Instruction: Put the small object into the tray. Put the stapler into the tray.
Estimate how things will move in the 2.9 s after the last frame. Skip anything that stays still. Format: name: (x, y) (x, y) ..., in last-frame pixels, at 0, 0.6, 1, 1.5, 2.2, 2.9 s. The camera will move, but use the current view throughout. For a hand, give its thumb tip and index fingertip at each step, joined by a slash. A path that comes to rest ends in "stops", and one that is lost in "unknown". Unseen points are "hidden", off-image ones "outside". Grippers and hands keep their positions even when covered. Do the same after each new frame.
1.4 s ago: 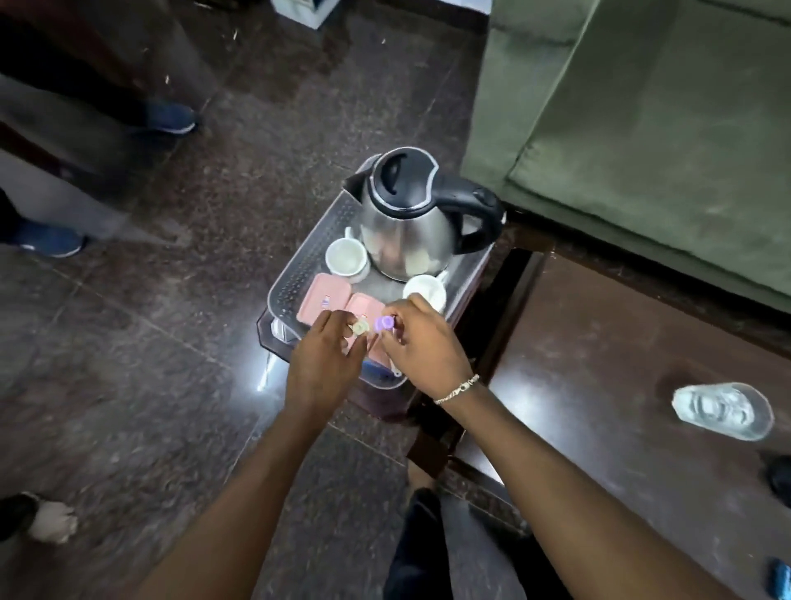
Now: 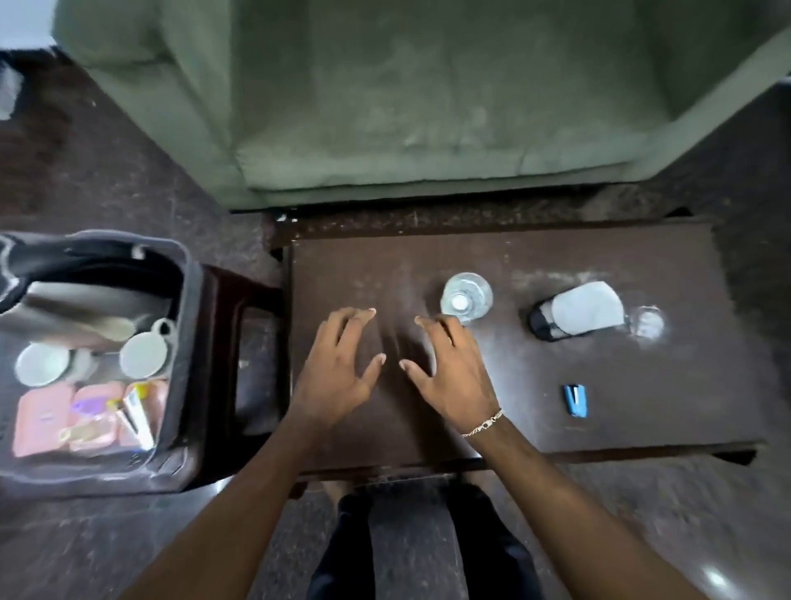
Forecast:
blue stapler: (576, 400) (576, 400) (582, 401) (556, 380) (256, 351) (37, 420)
left hand: (381, 356)/(369, 312) (549, 386)/(554, 351) (565, 398)/(591, 379) (549, 381)/(558, 366) (244, 363)/(242, 334) (27, 438)/(24, 425)
right hand: (403, 364)/(419, 323) (571, 399)/(591, 374) (576, 415)/(592, 401) (560, 391)/(567, 379) (264, 363)/(263, 344) (40, 424)/(36, 407)

